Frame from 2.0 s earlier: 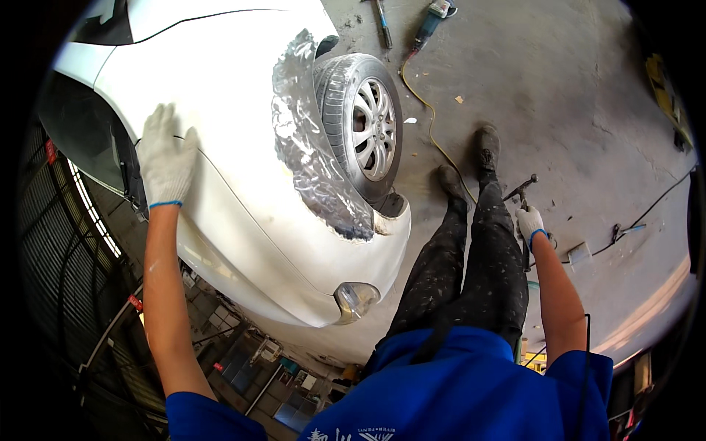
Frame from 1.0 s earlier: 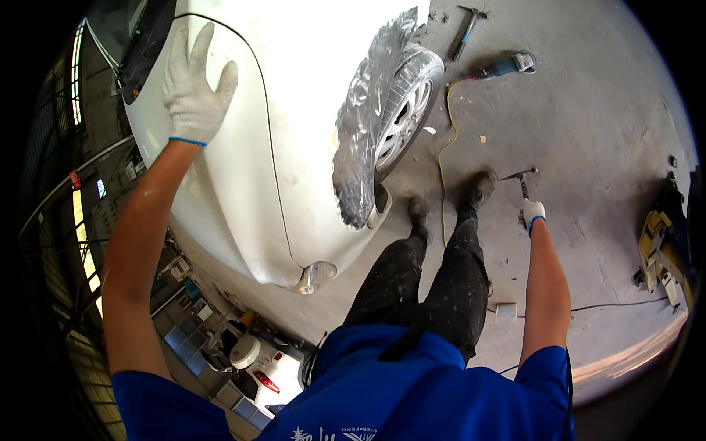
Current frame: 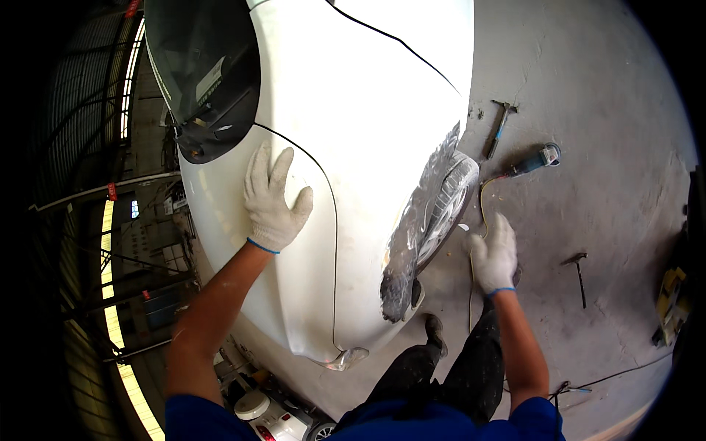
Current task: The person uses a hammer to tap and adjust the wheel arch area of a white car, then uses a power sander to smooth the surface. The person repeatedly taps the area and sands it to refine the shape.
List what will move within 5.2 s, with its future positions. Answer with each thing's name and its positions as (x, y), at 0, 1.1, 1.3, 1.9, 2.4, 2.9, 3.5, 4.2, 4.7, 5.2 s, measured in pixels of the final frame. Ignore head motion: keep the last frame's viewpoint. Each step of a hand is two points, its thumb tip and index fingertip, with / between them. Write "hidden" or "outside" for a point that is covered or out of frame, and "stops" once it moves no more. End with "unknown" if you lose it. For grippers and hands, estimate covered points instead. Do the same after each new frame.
left hand: (308, 185)/(284, 148) (307, 185)/(265, 148) (309, 179)/(268, 141) (311, 140)/(269, 102) (310, 132)/(270, 90) (275, 146)/(257, 117) (264, 125)/(246, 88) (229, 145)/(207, 106) (232, 158)/(210, 123) (240, 155)/(219, 123)
right hand: (477, 238)/(502, 215) (322, 186)/(353, 138) (328, 233)/(357, 196) (336, 330)/(365, 326) (391, 315)/(413, 311) (335, 218)/(376, 190) (292, 47)/(335, 5) (459, 97)/(463, 105) (406, 94)/(441, 84) (462, 99)/(458, 108)

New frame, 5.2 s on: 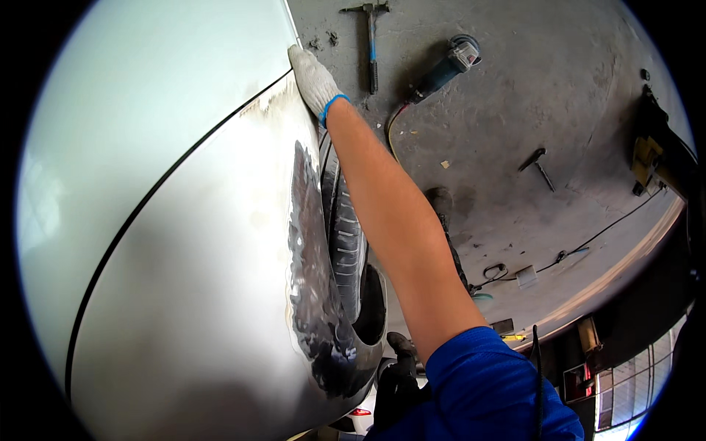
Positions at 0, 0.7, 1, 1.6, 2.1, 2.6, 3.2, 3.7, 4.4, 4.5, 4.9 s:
left hand: (159, 440)/(116, 422) outside/(113, 437) unknown
right hand: (291, 50)/(293, 60) (287, 177)/(317, 148) (296, 296)/(327, 246) (275, 107)/(304, 100) (283, 122)/(307, 108) (283, 118)/(309, 107) (278, 145)/(307, 121) (270, 153)/(310, 120) (283, 254)/(318, 192) (286, 274)/(319, 212) (367, 288)/(379, 255)

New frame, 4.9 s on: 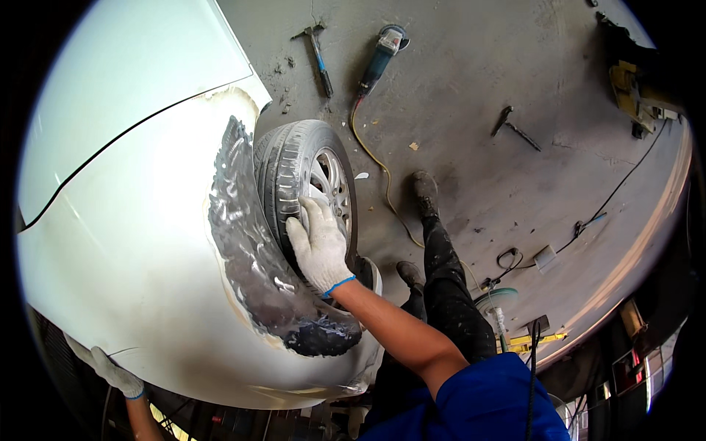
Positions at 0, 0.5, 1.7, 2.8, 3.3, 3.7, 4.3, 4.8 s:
teal corded power sander (angle grinder): (381, 58) (381, 58) (354, 69) (301, 129) (302, 128) (298, 126) (297, 132) (287, 124)
left hand: (90, 348)/(70, 327) (237, 336)/(190, 277) (377, 110)/(357, 93) (360, 137)/(331, 133) (355, 136)/(326, 135) (348, 133)/(322, 133) (347, 134)/(319, 137) (340, 134)/(310, 133)
right hand: (292, 223)/(306, 198) (421, 289)/(442, 148) (350, 52)/(342, 56) (308, 140)/(297, 141) (305, 137)/(296, 138) (297, 139)/(284, 131) (300, 145)/(282, 135) (291, 140)/(275, 132)

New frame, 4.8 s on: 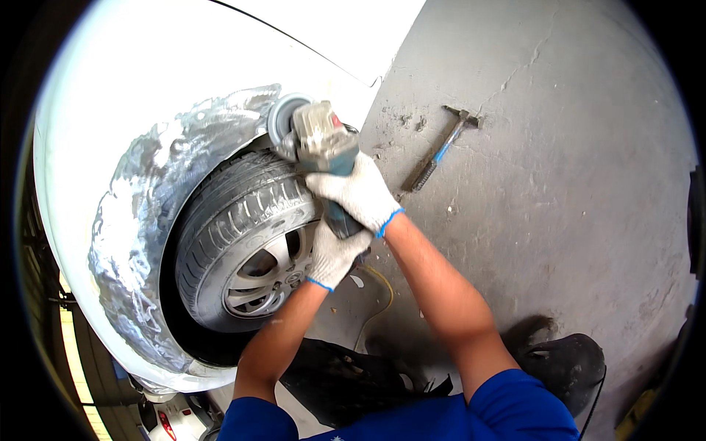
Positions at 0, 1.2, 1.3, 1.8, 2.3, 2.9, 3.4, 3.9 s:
teal corded power sander (angle grinder): (329, 165) (317, 190) (322, 178) (328, 159) (337, 188) (327, 179) (338, 175) (353, 159)
left hand: (371, 234)/(353, 201) (367, 245)/(344, 217) (369, 239)/(351, 213) (371, 225)/(345, 192) (381, 250)/(362, 222) (373, 236)/(357, 207) (377, 225)/(366, 195) (387, 225)/(374, 198)
right hand: (311, 183)/(316, 160) (301, 205)/(307, 177) (307, 194)/(313, 172) (311, 173)/(317, 162) (322, 204)/(329, 187) (306, 198)/(318, 170) (316, 190)/(332, 162) (319, 178)/(332, 152)

